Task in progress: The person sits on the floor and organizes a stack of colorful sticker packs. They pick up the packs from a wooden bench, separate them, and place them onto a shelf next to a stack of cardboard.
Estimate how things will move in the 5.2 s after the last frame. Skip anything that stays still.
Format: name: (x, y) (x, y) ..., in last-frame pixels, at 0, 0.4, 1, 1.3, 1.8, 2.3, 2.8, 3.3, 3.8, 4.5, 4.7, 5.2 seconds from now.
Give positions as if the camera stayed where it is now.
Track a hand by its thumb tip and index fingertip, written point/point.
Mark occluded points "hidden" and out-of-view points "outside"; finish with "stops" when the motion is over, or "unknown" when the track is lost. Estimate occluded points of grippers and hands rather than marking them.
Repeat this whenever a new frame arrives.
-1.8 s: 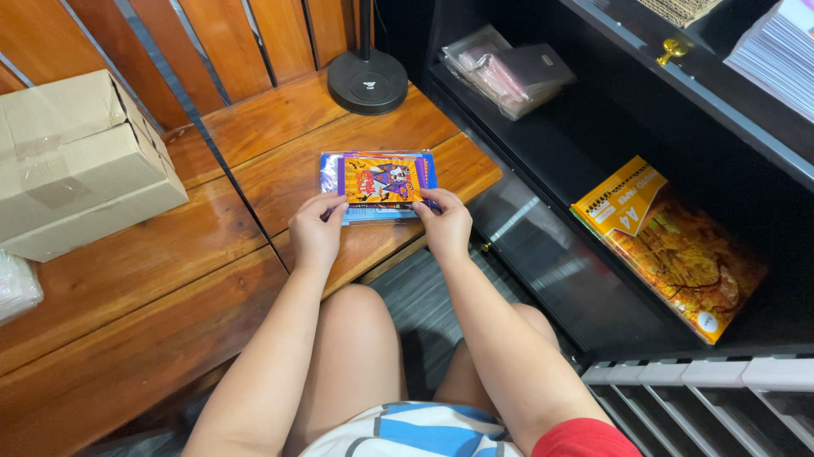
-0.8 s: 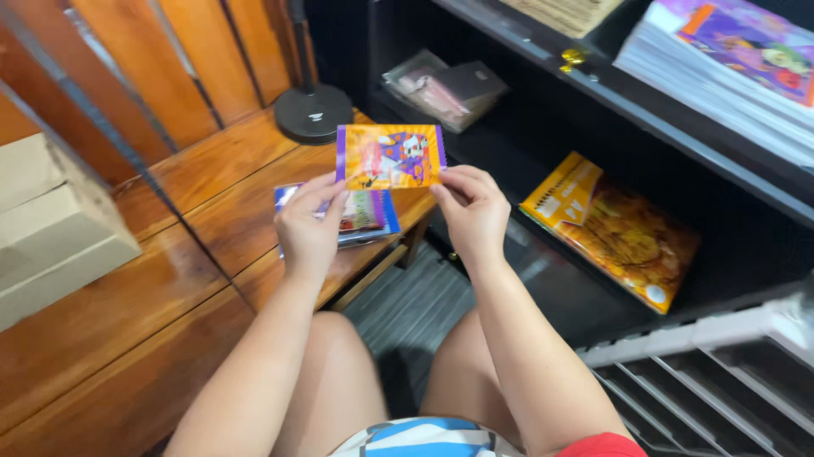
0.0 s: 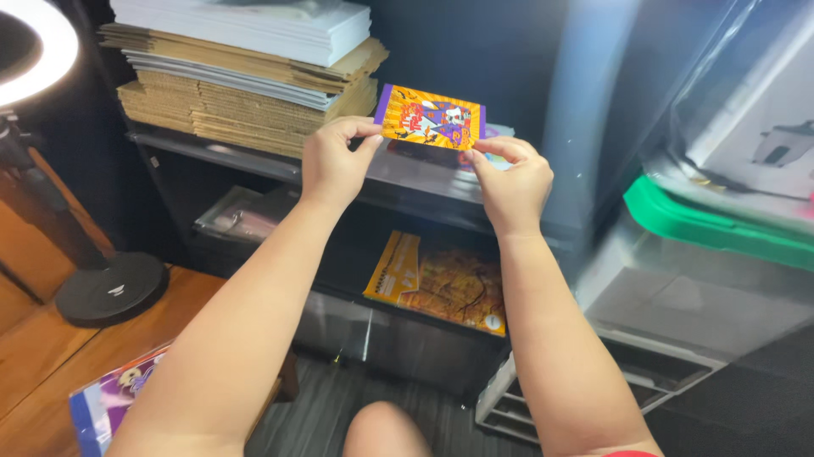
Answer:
yellow-orange pack with purple witch figure: (430, 119) (439, 130) (438, 145) (440, 147) (427, 145) stops
left hand: (379, 137)/(382, 129) (392, 139)/(399, 133) (393, 153)/(400, 147) (395, 155)/(400, 150) (360, 167)/(356, 147) (144, 350)/(128, 338) (111, 449)/(100, 433) (133, 431)/(130, 418) (137, 428)/(129, 421) (112, 431)/(113, 417) (109, 429)/(115, 414) (120, 425)/(101, 414)
right hand: (471, 155)/(480, 142) (476, 162)/(481, 152) (475, 172)/(476, 162) (477, 172)/(477, 163) (471, 149)/(492, 129) (304, 228)/(304, 221) (202, 384)/(196, 359) (206, 393)/(204, 372) (210, 383)/(208, 372) (212, 374)/(208, 371) (214, 370)/(210, 366) (205, 378)/(200, 370)

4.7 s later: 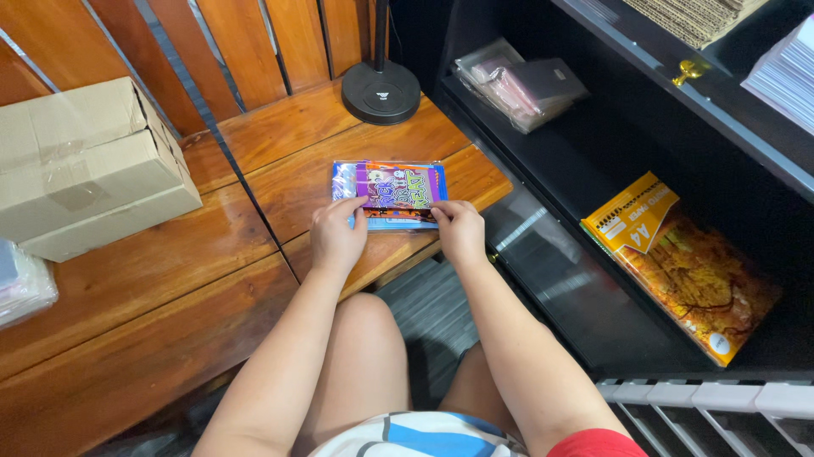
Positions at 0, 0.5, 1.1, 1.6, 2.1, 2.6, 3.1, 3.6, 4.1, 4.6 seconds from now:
purple Trick or Treat pack: (397, 188) (398, 188) (412, 171) (666, 69) outside outside outside outside stops
left hand: (360, 209)/(368, 201) (365, 210)/(358, 195) (376, 199)/(368, 184) (566, 100)/(564, 76) outside outside outside outside (666, 95)/(676, 79) (354, 198)/(352, 189)
right hand: (435, 209)/(433, 204) (430, 212)/(431, 204) (446, 201)/(450, 194) (693, 140)/(710, 133) outside outside outside outside outside (492, 177)/(495, 168)

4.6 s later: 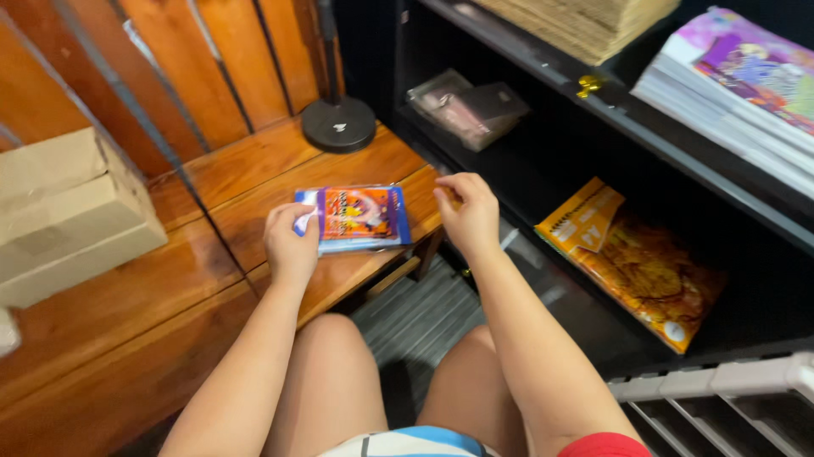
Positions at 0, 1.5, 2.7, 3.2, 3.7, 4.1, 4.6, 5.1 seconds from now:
orange Happy Halloween pack with purple ends: (356, 213) (357, 209) (359, 203) (432, 144) (726, 39) outside (776, 67) (763, 82)
left hand: (314, 219)/(310, 210) (331, 230)/(329, 225) (325, 226)/(310, 212) (388, 176)/(372, 159) (664, 62)/(669, 43) (767, 35)/(779, 18) (742, 60)/(751, 53) (733, 68)/(744, 63)
right hand: (436, 189)/(437, 181) (388, 233)/(394, 215) (391, 225)/(396, 212) (478, 174)/(488, 159) outside outside outside outside

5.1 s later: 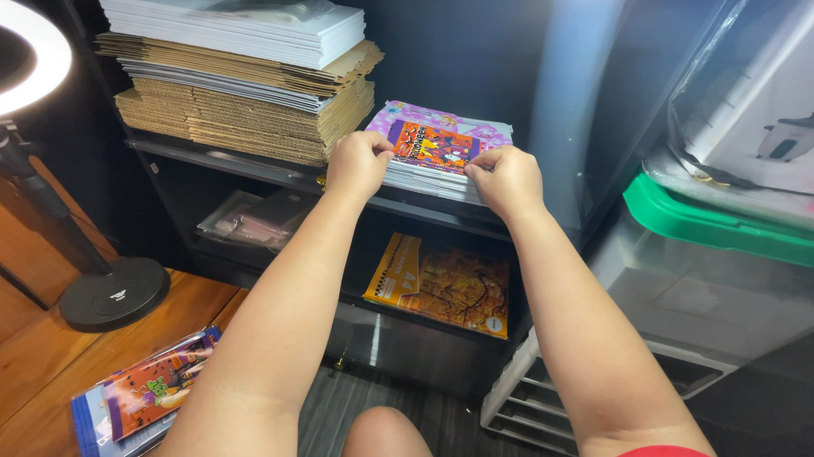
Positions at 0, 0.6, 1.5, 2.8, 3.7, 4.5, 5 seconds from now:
orange haunted house pack with green lettering: (155, 388) (155, 388) (155, 388) (139, 394) (120, 395) (129, 395) (143, 358)
left hand: (388, 155)/(392, 150) (369, 161)/(363, 135) (102, 444)/(85, 430) (135, 435)/(130, 427) (115, 426)/(104, 424) (117, 430)/(88, 424) (137, 405)/(100, 394)
right hand: (472, 168)/(471, 161) (463, 150)/(466, 142) (211, 344)/(211, 335) (209, 390)/(206, 376) (197, 385)/(195, 371) (197, 392)/(199, 376) (210, 363)/(214, 343)

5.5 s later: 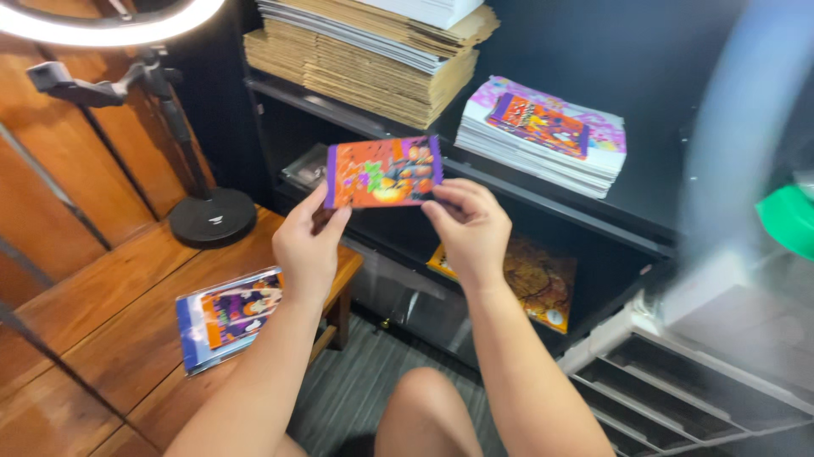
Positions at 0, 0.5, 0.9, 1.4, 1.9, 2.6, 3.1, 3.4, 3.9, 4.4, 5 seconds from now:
orange haunted house pack with green lettering: (384, 173) (555, 79) (563, 99) (563, 114) (568, 114) (569, 110) (568, 108) (576, 114) stops
left hand: (349, 208)/(324, 185) (497, 106)/(484, 80) (510, 111)/(500, 90) (503, 122)/(506, 113) (506, 121)/(507, 114) (503, 120)/(506, 114) (498, 122)/(498, 91) (466, 148)/(457, 120) (257, 289)/(252, 279) (218, 354)/(198, 337) (230, 348)/(222, 334)
right hand: (427, 204)/(440, 188) (579, 125)/(596, 103) (582, 142)/(593, 124) (579, 146)/(580, 137) (576, 148)/(578, 138) (574, 148)/(573, 139) (575, 147)/(575, 137) (540, 146)/(546, 130) (377, 227)/(374, 223) (292, 319)/(291, 296) (290, 323)/(287, 306)

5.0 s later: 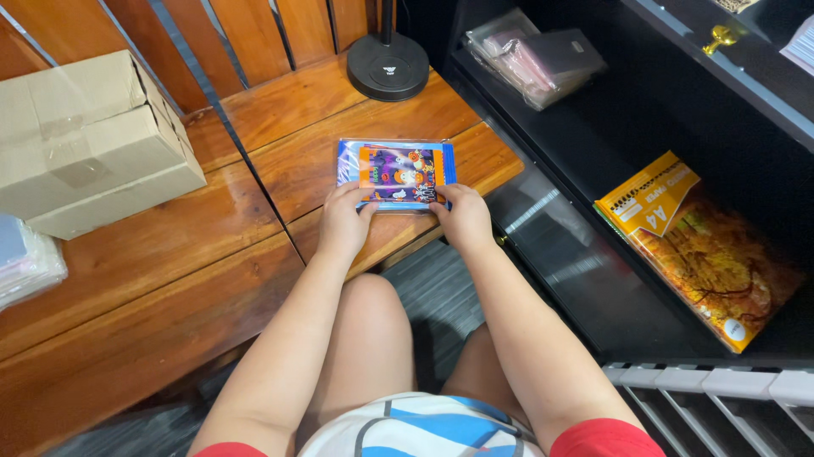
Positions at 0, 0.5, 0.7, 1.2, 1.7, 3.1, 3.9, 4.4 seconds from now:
dark purple ghost pack with orange ends: (402, 175) (402, 174) (402, 175) (403, 170) (409, 166) outside outside outside
left hand: (375, 205)/(373, 190) (374, 200)/(371, 189) (374, 197)/(371, 189) (377, 188)/(371, 181) (376, 189)/(363, 172) outside outside outside
right hand: (433, 205)/(436, 187) (435, 202)/(438, 189) (436, 200)/(438, 189) (437, 196)/(439, 189) (440, 202)/(446, 186) outside outside outside

